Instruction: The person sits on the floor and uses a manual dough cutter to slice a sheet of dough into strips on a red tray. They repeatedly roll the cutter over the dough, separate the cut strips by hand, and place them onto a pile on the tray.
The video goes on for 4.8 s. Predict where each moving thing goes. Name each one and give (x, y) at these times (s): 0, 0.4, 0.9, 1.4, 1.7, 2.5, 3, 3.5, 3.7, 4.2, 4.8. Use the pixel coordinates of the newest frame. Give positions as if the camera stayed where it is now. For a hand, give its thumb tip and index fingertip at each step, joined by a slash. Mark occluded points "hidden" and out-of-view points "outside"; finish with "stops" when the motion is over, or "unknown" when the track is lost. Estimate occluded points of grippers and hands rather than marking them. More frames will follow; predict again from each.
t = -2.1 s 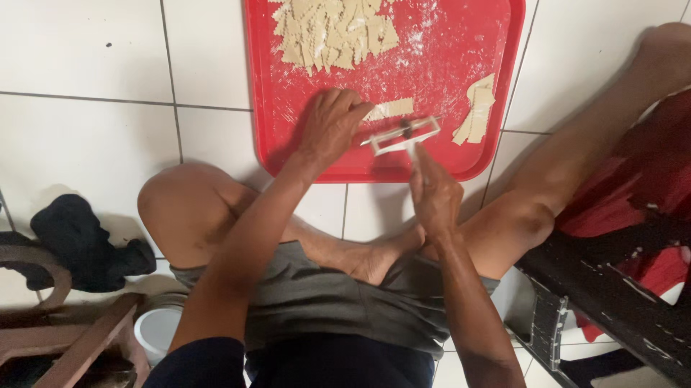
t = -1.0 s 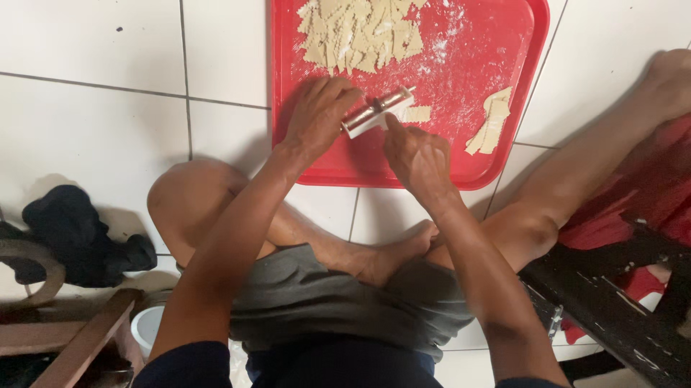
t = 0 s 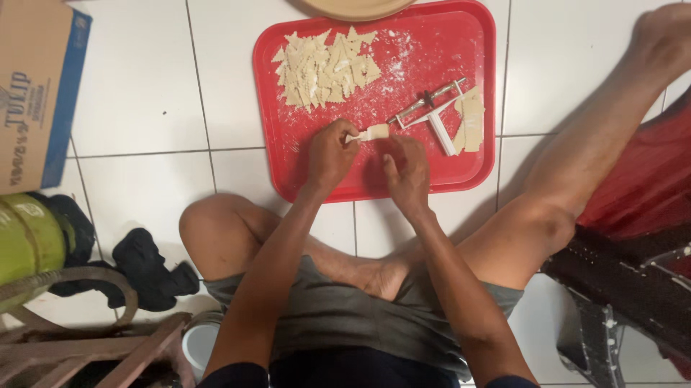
strip of dough: (370, 134) (362, 151) (368, 181) (367, 181) (366, 185) (348, 183) (328, 174) (327, 174) (328, 173) (347, 172) (336, 169)
left hand: (358, 144)/(356, 134) (348, 149)/(342, 130) (363, 181)/(350, 149) (371, 191)/(354, 155) (362, 187)/(355, 156) (356, 185)/(355, 173) (341, 172)/(342, 164) (324, 173)/(335, 161) (327, 173)/(336, 160) (346, 176)/(347, 175) (336, 174)/(341, 174)
right hand: (387, 155)/(391, 134) (406, 124)/(365, 120) (392, 197)/(381, 160) (385, 189)/(390, 163) (384, 186)/(394, 161) (387, 143)/(398, 125) (350, 176)/(351, 172) (342, 156)/(336, 146) (335, 177)/(337, 167) (361, 169)/(361, 169) (363, 120)/(361, 112)

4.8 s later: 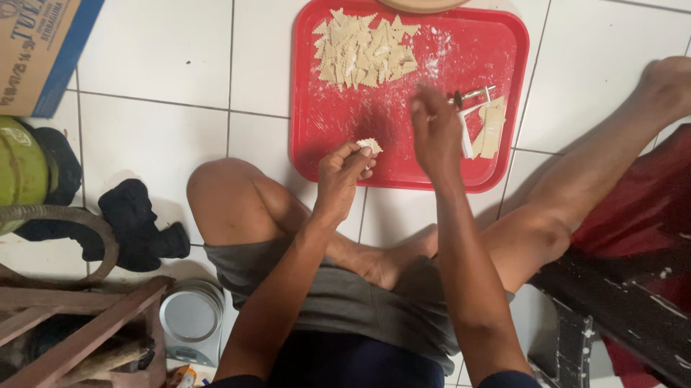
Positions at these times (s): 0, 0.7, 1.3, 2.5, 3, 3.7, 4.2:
strip of dough: (369, 145) (365, 140) (382, 131) (383, 158) (365, 146) (363, 151) (370, 143)
left hand: (369, 151)/(372, 152) (364, 141)/(366, 139) (384, 136)/(381, 132) (382, 158)/(381, 147) (367, 150)/(367, 134) (370, 153)/(367, 145) (368, 141)/(369, 130)
right hand: (415, 99)/(412, 93) (413, 136)/(414, 136) (389, 134)/(389, 130) (399, 162)/(398, 147) (425, 143)/(426, 140) (399, 147)/(401, 142) (399, 146)/(401, 138)

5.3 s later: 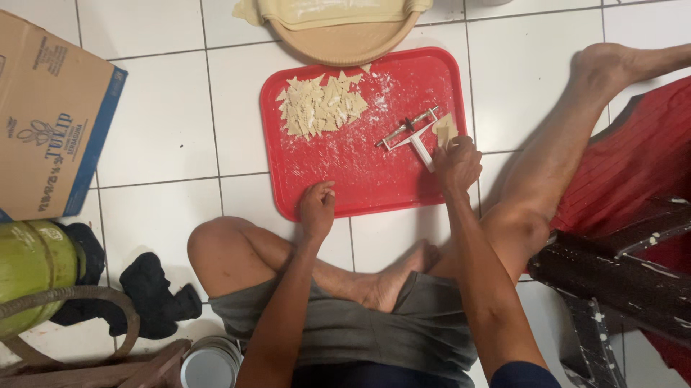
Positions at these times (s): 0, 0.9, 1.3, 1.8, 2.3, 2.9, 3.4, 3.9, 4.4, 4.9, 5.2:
white-handled rolling dough cutter: (413, 137) (413, 137) (412, 136) (393, 190) (382, 181) (372, 170) (360, 153) (373, 186) (366, 171) (362, 159) (357, 146)
strip of dough: (449, 131) (362, 171) (369, 171) (364, 163) (354, 159) (347, 155) (341, 155) (347, 159) (343, 158) stops
left hand: (333, 194)/(335, 183) (350, 170)/(337, 155) (373, 180)/(370, 159) (361, 179)/(375, 165) (341, 175)/(349, 162) (336, 175)/(349, 161) (331, 169)/(345, 158) (325, 182)/(339, 169) (322, 182)/(337, 171) (336, 175)/(335, 161) (338, 177)/(329, 144)
right hand: (439, 149)/(454, 143) (402, 158)/(402, 156) (414, 153)/(424, 149) (404, 208)/(402, 190) (393, 197)/(389, 181) (382, 184)/(377, 169) (372, 168)/(365, 152) (382, 206)/(379, 189) (372, 187)/(369, 173) (369, 175)/(366, 162) (367, 163)/(363, 147)

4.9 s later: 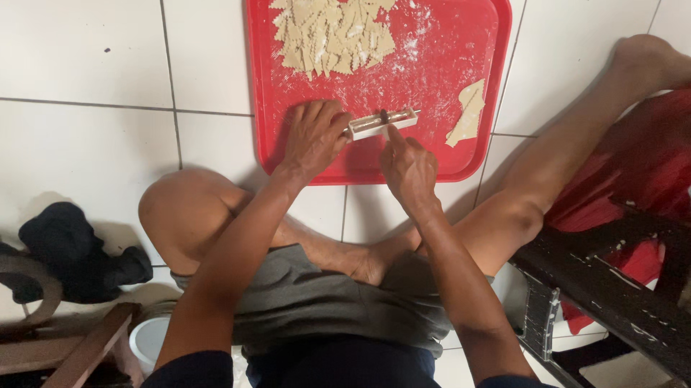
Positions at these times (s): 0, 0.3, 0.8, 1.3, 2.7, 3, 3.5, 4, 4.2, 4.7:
white-handled rolling dough cutter: (385, 125) (385, 109) (385, 155) (383, 137) (376, 144) (375, 134) (372, 125) (371, 108) (417, 136) (388, 162)
strip of dough: (369, 123) (365, 126) (370, 119) (367, 117) (368, 122) (367, 115) (375, 108) (364, 120) (372, 114) (375, 128)
left hand: (344, 136)/(348, 119) (346, 140)/(347, 98) (335, 125)/(346, 111) (331, 127)/(346, 111) (329, 137)/(342, 123) (327, 134)/(342, 119) (338, 126)/(352, 128) (318, 128)/(327, 102) (363, 134)/(358, 106) (350, 135)/(356, 108)
right hand: (390, 147)/(388, 128) (393, 134)/(391, 111) (392, 180)/(390, 161) (391, 161)/(387, 143) (384, 167)/(383, 149) (382, 157)/(379, 140) (379, 146)/(375, 129) (384, 139)/(380, 114) (422, 163)/(426, 143) (394, 186)/(393, 167)

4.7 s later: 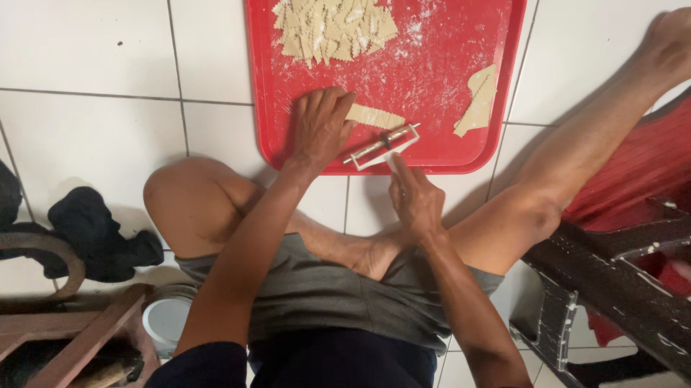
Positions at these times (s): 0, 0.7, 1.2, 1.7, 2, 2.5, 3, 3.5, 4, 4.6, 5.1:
white-handled rolling dough cutter: (388, 151) (370, 122) (365, 99) (389, 149) (371, 139) (363, 123) (365, 112) (363, 99) (395, 144) (367, 133) (359, 116)
strip of dough: (375, 116) (372, 110) (378, 106) (375, 110) (374, 110) (374, 103) (375, 100) (379, 100) (378, 102) (374, 113) (384, 116)
left hand: (350, 124)/(354, 95) (326, 121)/(347, 114) (329, 110)/(340, 112) (347, 127)/(350, 107) (336, 120)/(347, 112) (332, 114)/(348, 114) (333, 104)/(352, 110) (325, 89)/(352, 85) (354, 119)/(355, 99) (331, 121)/(351, 111) (334, 106)/(346, 110)
right hand: (394, 176)/(393, 156) (378, 145)/(374, 127) (381, 126)/(371, 102) (396, 176)/(396, 157) (374, 164)/(375, 145) (365, 145)/(365, 126) (366, 132)/(366, 116) (369, 118)/(365, 105) (399, 171)/(403, 151) (374, 157)/(371, 138) (368, 138)/(362, 121)

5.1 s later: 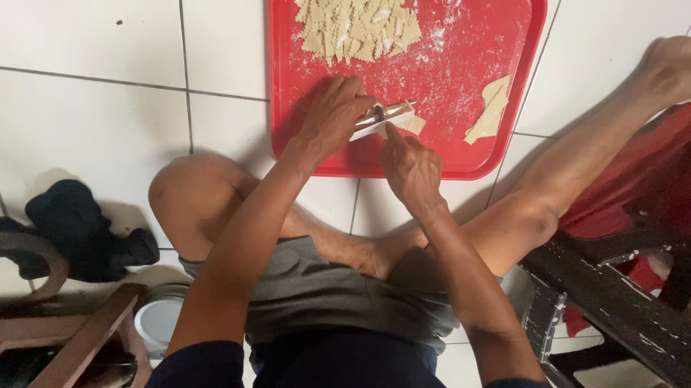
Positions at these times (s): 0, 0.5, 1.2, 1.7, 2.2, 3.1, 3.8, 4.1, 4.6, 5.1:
white-handled rolling dough cutter: (382, 122) (377, 100) (455, 90) stops
strip of dough: (406, 123) (400, 116) (400, 116) (398, 122) (399, 131) (414, 183) (392, 162) (406, 173) (410, 181) (398, 181)
left hand: (356, 109)/(368, 115) (323, 103)/(342, 66) (356, 133)/(358, 112) (386, 124)/(389, 109) (394, 136)/(395, 125) (401, 155)/(400, 128) (381, 140)/(378, 112) (389, 147)/(388, 116) (384, 162)/(392, 139) (400, 183)/(394, 159)
right hand: (391, 145)/(386, 127) (392, 126)/(390, 103) (408, 129)/(421, 125) (401, 134)/(411, 124) (393, 136)/(402, 130) (438, 199)/(443, 152) (413, 165)/(401, 144) (421, 164)/(399, 155) (414, 187)/(415, 159) (408, 182)/(412, 169)

